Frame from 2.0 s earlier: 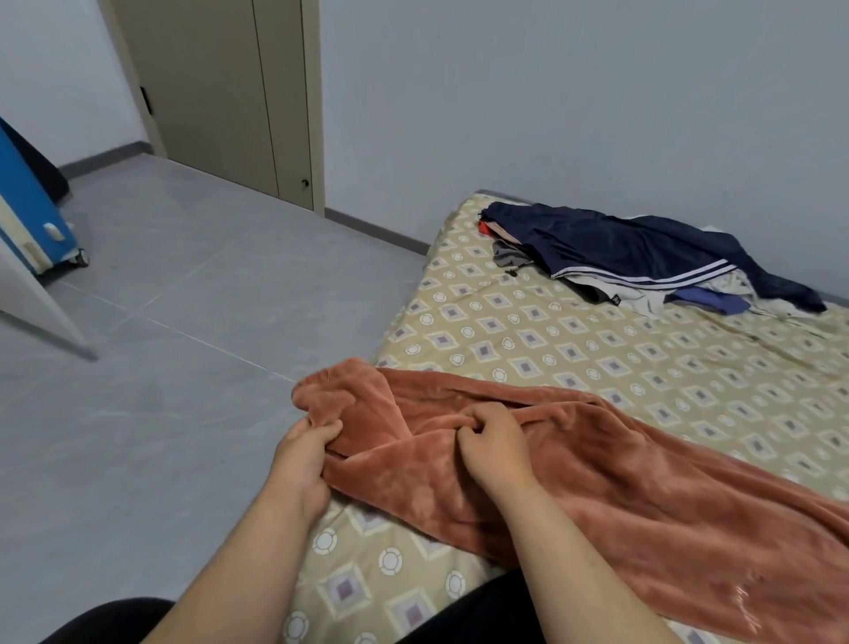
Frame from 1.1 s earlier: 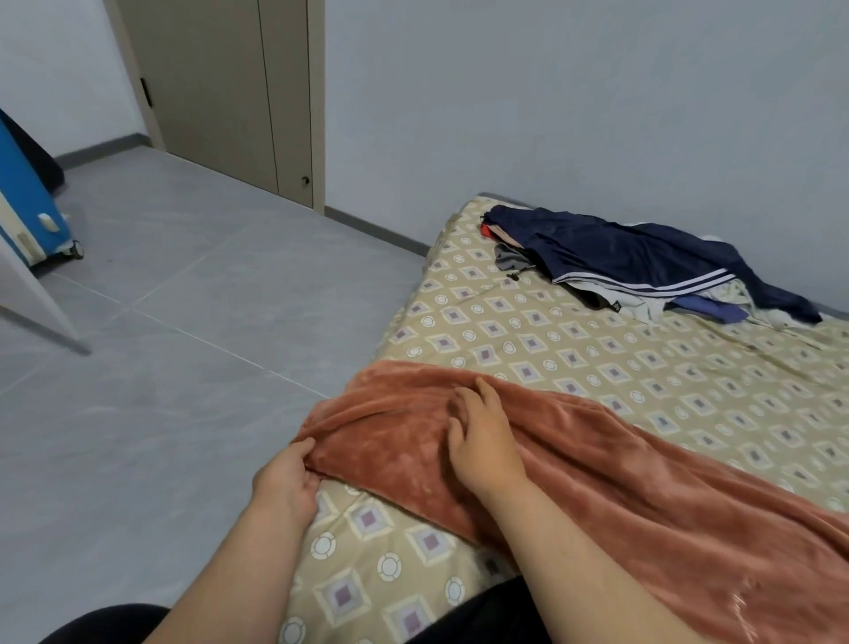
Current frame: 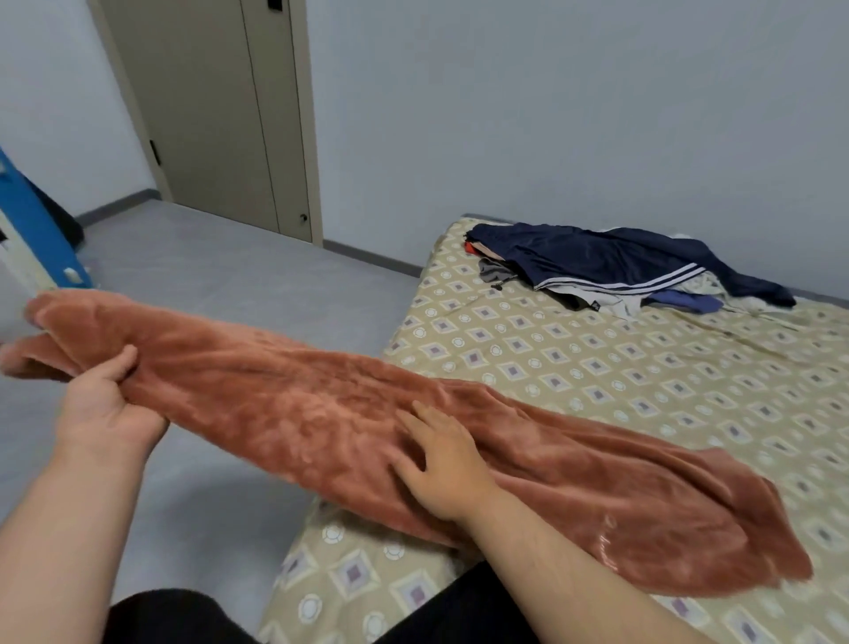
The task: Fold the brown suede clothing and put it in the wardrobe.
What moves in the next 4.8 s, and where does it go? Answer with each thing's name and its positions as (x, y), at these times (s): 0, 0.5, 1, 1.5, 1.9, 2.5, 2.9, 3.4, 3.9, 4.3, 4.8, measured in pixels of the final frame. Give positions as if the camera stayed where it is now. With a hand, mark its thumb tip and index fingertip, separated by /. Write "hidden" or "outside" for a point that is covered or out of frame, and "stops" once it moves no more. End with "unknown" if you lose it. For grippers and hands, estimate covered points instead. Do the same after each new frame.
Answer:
brown suede clothing: (411, 438) (523, 484) (538, 479) (520, 477) (560, 481) (557, 482) (439, 468) (449, 466) (420, 458) (352, 472) (401, 460)
left hand: (152, 343)/(141, 326) (387, 390)/(388, 388) (417, 525)/(433, 490) (394, 474)/(385, 436) (408, 498)/(400, 457) (452, 445)/(445, 447) (321, 458)/(317, 454) (309, 448)/(324, 444) (286, 435)/(320, 435) (230, 422)/(278, 417) (346, 459)/(356, 430)
right hand: (390, 451)/(396, 405) (444, 413)/(435, 399) (451, 417)/(451, 426) (518, 446)/(515, 432) (743, 495)/(742, 491) (714, 500)/(714, 492) (594, 446)/(590, 456) (403, 460)/(421, 415) (409, 446)/(422, 411) (404, 448)/(400, 440) (418, 432)/(410, 439)

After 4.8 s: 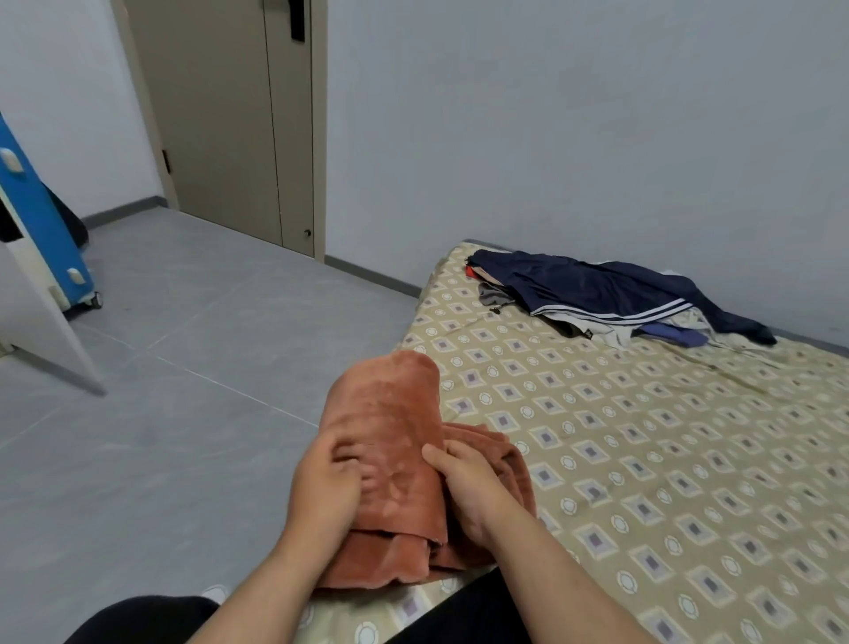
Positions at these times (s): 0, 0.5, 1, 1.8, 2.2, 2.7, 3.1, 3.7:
brown suede clothing: (402, 471) (429, 467) (440, 478) (443, 487) (445, 463) (420, 480) (417, 480) (415, 468)
left hand: (350, 468)/(360, 440) (389, 483)/(373, 422) (419, 513)/(415, 454) (431, 465)/(390, 461) (373, 471)/(375, 473) (339, 475)/(356, 450) (339, 471)/(354, 465) (353, 426)/(361, 437)
right hand: (419, 445)/(411, 452) (465, 444)/(464, 416) (458, 449)/(480, 412) (477, 464)/(480, 490) (493, 434)/(492, 450) (427, 409)/(406, 374) (399, 378)/(416, 391) (425, 392)/(444, 368)

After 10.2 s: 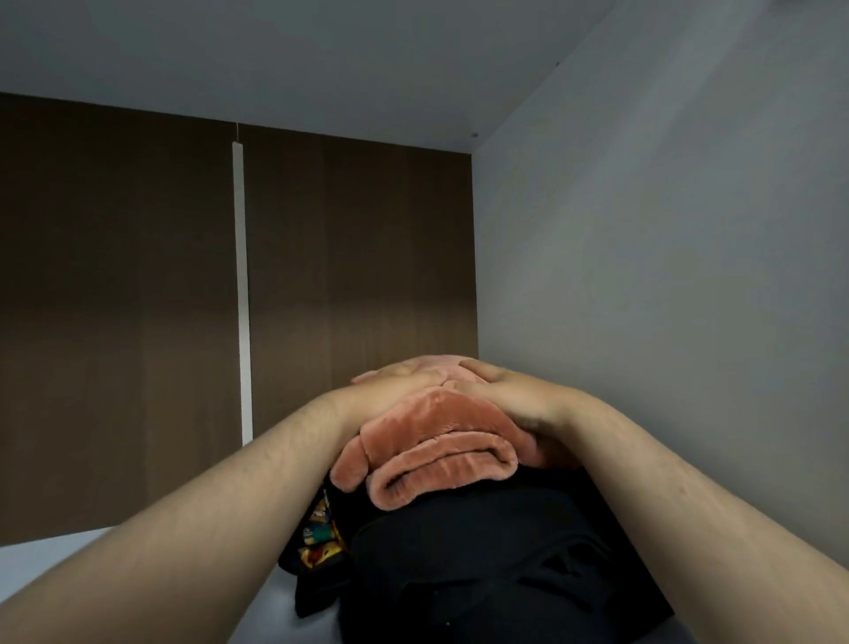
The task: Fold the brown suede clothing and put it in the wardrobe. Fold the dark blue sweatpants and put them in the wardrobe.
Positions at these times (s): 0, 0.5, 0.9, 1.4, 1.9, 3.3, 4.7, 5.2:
brown suede clothing: (440, 432) (436, 430) (433, 398) (433, 398) (433, 398) hidden hidden hidden
right hand: (439, 382)/(440, 360) (455, 380)/(457, 373) (517, 348)/(536, 330) (665, 487)/(645, 395) unknown

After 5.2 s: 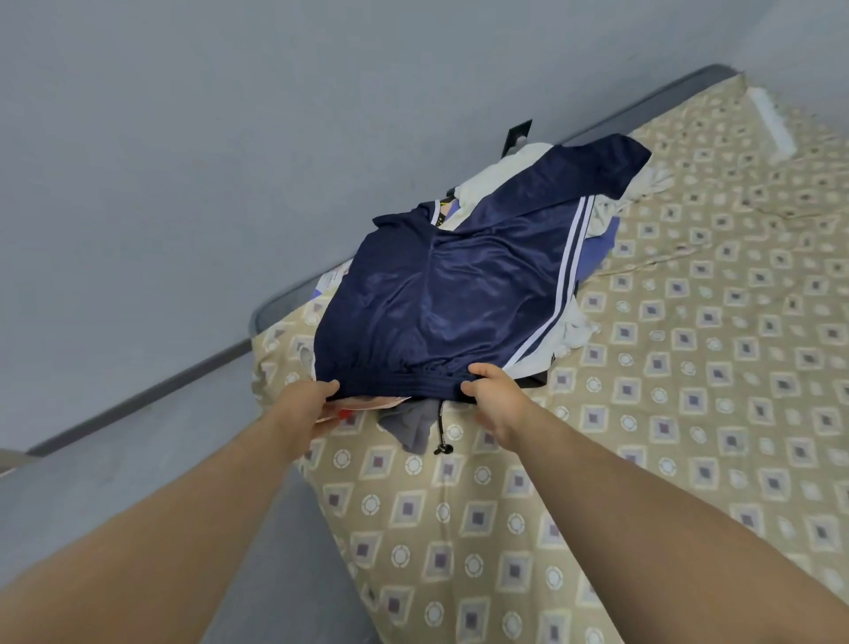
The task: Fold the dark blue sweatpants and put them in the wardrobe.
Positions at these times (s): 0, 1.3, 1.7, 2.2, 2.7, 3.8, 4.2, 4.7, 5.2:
dark blue sweatpants with white stripes: (458, 285) hidden hidden hidden hidden hidden hidden outside outside

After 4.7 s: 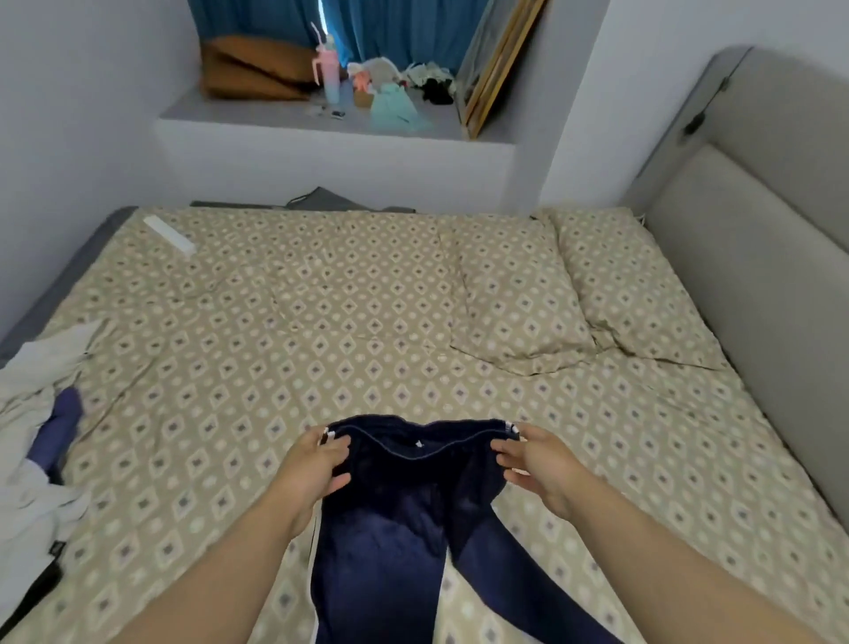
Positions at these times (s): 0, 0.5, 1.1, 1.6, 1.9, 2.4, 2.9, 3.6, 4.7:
dark blue sweatpants with white stripes: (424, 531) (406, 460) (428, 437) (424, 436) (407, 447) (412, 492) (406, 542) (401, 600) outside
left hand: (345, 453)/(334, 429) (374, 408)/(355, 379) (406, 381)/(383, 359) (412, 387)/(416, 376) (375, 382)/(385, 391) (423, 472)/(419, 472) (414, 608)/(414, 631) outside outside
right hand: (508, 449)/(504, 431) (452, 402)/(463, 380) (449, 363)/(461, 358) (429, 362)/(435, 362) (425, 373)/(420, 371) (515, 543)/(518, 547) outside/(438, 623) outside outside

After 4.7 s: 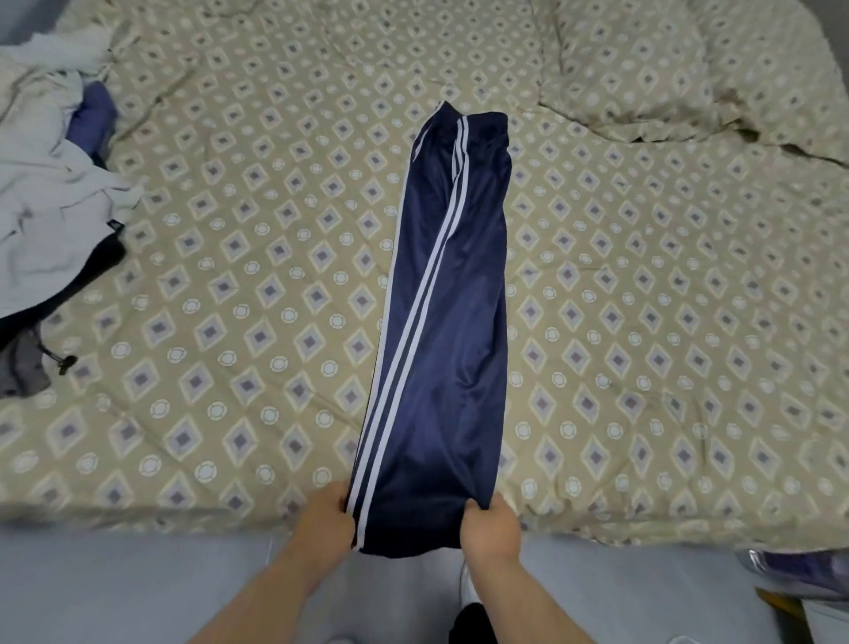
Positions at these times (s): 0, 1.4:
dark blue sweatpants with white stripes: (438, 345) (466, 222)
left hand: (344, 526)/(374, 510) (453, 234)/(445, 231)
right hand: (473, 512)/(464, 508) (511, 220)/(504, 231)

